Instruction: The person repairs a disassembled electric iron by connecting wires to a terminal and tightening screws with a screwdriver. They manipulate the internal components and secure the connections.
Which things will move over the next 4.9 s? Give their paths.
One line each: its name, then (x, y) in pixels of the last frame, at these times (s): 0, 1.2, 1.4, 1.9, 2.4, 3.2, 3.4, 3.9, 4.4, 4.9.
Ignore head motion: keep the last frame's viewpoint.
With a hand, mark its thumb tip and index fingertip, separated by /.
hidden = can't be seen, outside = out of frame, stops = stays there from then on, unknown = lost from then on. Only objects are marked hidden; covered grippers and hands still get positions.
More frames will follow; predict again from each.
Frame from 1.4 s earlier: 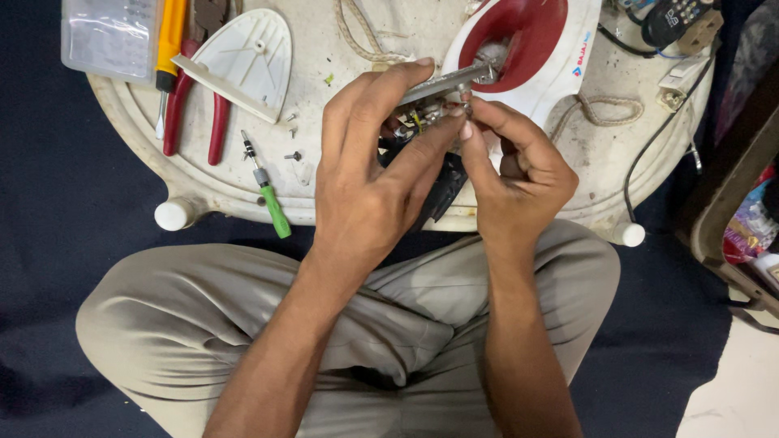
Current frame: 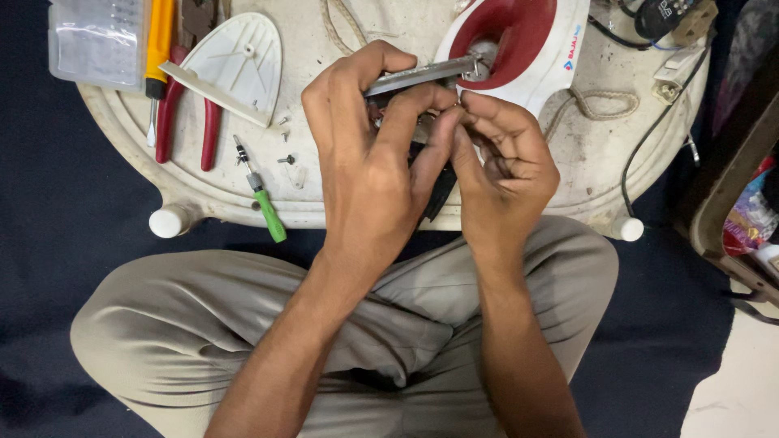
green-handled screwdriver: (263, 203) (263, 203) (263, 203) (263, 203) (263, 203) (263, 203) (263, 203) (266, 199) (269, 194) (273, 188)
left hand: (454, 118)/(441, 97) (444, 121)/(454, 90) (448, 117)/(447, 88) (455, 125)/(448, 98) (448, 124)/(446, 98) (465, 121)/(456, 87) (375, 109)/(374, 90) (282, 168)/(267, 160) (273, 171)/(250, 158) (290, 172)/(262, 145)

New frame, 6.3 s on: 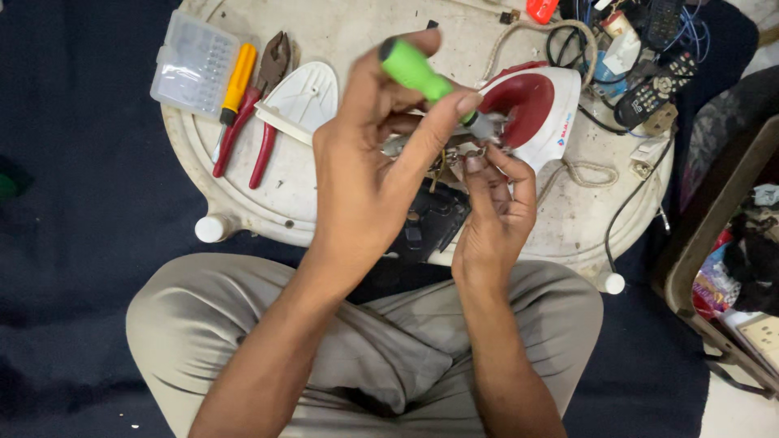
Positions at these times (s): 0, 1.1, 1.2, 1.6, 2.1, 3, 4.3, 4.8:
green-handled screwdriver: (432, 85) (476, 96) (477, 97) (475, 98) (481, 101) (505, 121) (517, 141) (523, 138)
metal iron soleplate with wiring: (448, 152) (428, 143) (429, 145) (426, 144) (425, 146) (448, 154) (443, 179) (444, 176)
left hand: (454, 109)/(426, 46) (478, 132)/(475, 91) (478, 133)/(474, 92) (480, 133)/(479, 87) (484, 140)/(472, 85) (502, 145)/(501, 90) (545, 153)/(537, 106) (516, 151)/(551, 111)
right hand: (472, 163)/(488, 148) (472, 165)/(484, 145) (472, 164)/(484, 145) (470, 164)/(484, 145) (469, 164)/(484, 147) (464, 168)/(485, 146) (469, 183)/(478, 159) (467, 173)/(467, 163)

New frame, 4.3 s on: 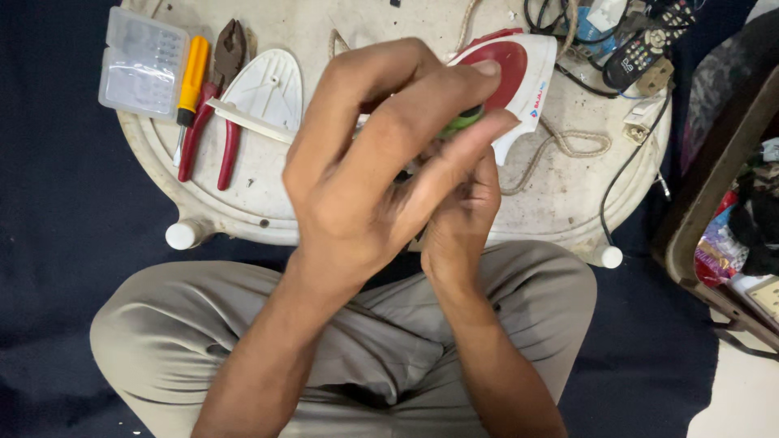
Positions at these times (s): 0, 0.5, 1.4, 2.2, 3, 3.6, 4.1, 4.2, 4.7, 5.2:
green-handled screwdriver: (460, 122) (466, 117) (477, 109) (465, 128) hidden hidden (506, 121) (517, 138) hidden hidden
metal iron soleplate with wiring: (414, 164) (415, 161) (417, 155) (407, 151) (393, 138) (398, 125) (388, 138) (387, 140) (397, 145) (395, 137)
left hand: (501, 132)/(480, 78) (470, 131)/(497, 82) (482, 124)/(491, 78) (507, 130)/(489, 91) (523, 150)/(528, 100) (497, 146)/(529, 99) (507, 149)/(518, 100) (515, 157)/(526, 107) (533, 166)/(531, 117) (522, 162)/(529, 99)
right hand: (441, 166)/(451, 139) (438, 156)/(439, 145) (434, 160)/(448, 144) (439, 161)/(463, 124) (437, 174)/(455, 135) (436, 155)/(446, 145) (448, 162)/(453, 141) (435, 163)/(442, 143) (431, 172)/(440, 135) (440, 161)/(447, 137)

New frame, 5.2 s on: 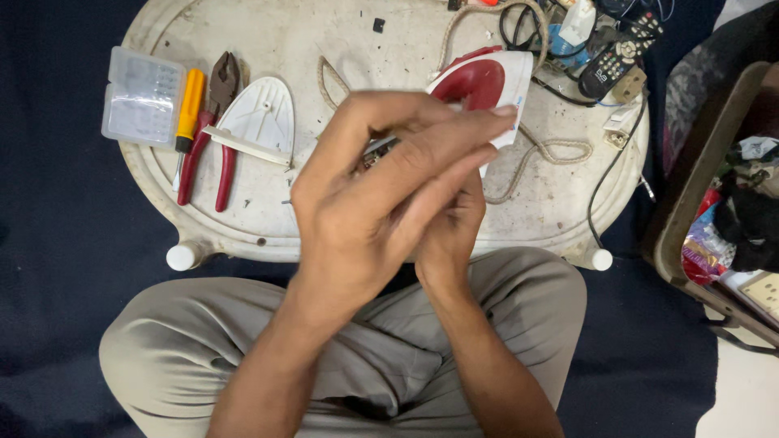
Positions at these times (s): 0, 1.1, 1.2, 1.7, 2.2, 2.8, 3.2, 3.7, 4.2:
green-handled screwdriver: hidden (445, 143) (447, 141) hidden hidden (469, 143) hidden hidden hidden
metal iron soleplate with wiring: (379, 151) (406, 173) (406, 174) (384, 150) (386, 147) (381, 164) (383, 167) (381, 174) hidden
left hand: (482, 166)/(478, 110) (461, 158)/(451, 116) (471, 154)/(454, 113) (483, 165)/(486, 125) (479, 154)/(487, 124) (479, 157)/(465, 118) (462, 164)/(464, 127) (469, 156)/(456, 122) (479, 167)/(477, 126)
right hand: (422, 171)/(428, 149) (432, 166)/(432, 148) (432, 173)/(434, 144) (415, 173)/(429, 140) (420, 172)/(429, 153) (419, 178)/(423, 168) (421, 178)/(418, 188) (412, 181)/(412, 174) (419, 184)/(416, 185)

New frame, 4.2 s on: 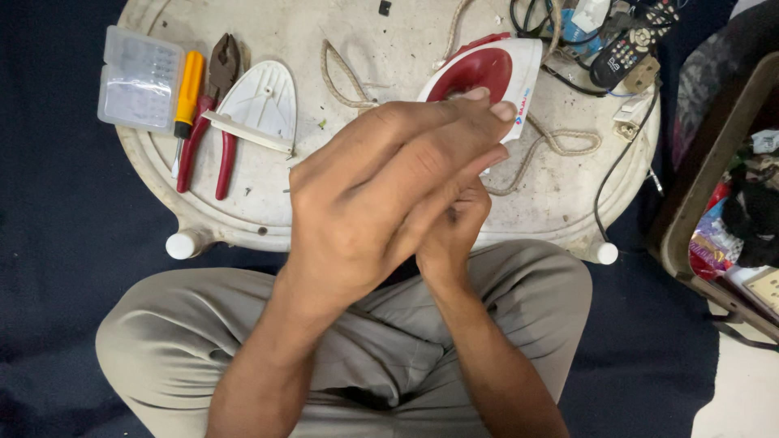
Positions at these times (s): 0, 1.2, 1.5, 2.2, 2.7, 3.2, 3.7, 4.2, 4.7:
green-handled screwdriver: hidden (449, 146) (445, 157) (473, 161) (442, 169) (415, 134) (288, 124) (361, 143) (327, 132)
metal iron soleplate with wiring: hidden (405, 176) (401, 175) (401, 174) (402, 174) (380, 153) (385, 136) (390, 127) (362, 109)
red and white iron housing: (489, 82) (489, 82) (489, 82) (489, 82) (489, 82) (489, 82) (489, 82) (489, 82) (481, 100)
left hand: (492, 162)/(494, 118) (482, 163)/(457, 117) (471, 173)/(453, 140) (507, 175)/(478, 131) (468, 184)/(462, 138) (460, 148)/(411, 99) (331, 97)/(317, 77) (384, 136)/(367, 119) (357, 114)/(338, 104)
right hand: (423, 176)/(420, 177) (424, 175)/(420, 176) (423, 180)/(421, 176) (446, 171)/(440, 157) (428, 184)/(432, 164) (421, 162)/(434, 137) (410, 163)/(431, 122) (459, 154)/(452, 123) (451, 201)/(445, 182)

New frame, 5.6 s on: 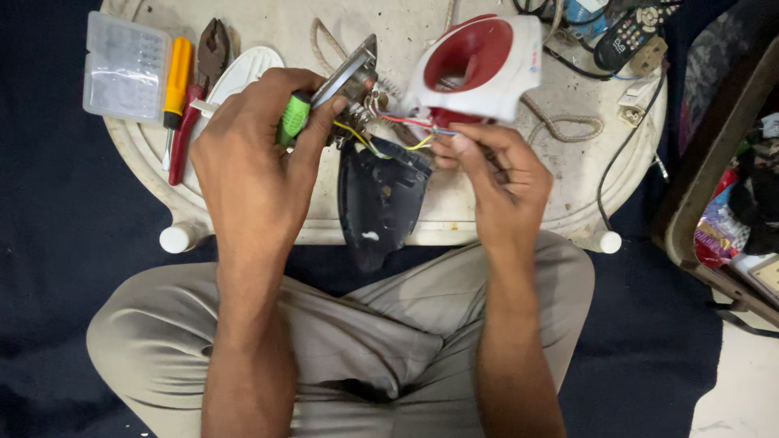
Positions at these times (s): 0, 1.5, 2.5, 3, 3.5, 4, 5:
green-handled screwdriver: (293, 119) (295, 113) (281, 107) (281, 103) (283, 106) (289, 107) (274, 97)
metal iron soleplate with wiring: (342, 90) (349, 95) (357, 96) (362, 97) (370, 99) (379, 100) (361, 94)
left hand: (337, 99)/(311, 92) (348, 95)/(329, 83) (343, 99)/(339, 90) (345, 95)/(341, 92) (354, 104)/(349, 102) (361, 108)/(353, 104) (344, 85)/(334, 86)
right hand: (461, 141)/(459, 129) (419, 140)/(425, 126) (412, 145)/(417, 133) (412, 146)/(420, 142) (399, 162)/(403, 147) (416, 144)/(417, 145) (471, 129)/(473, 125)

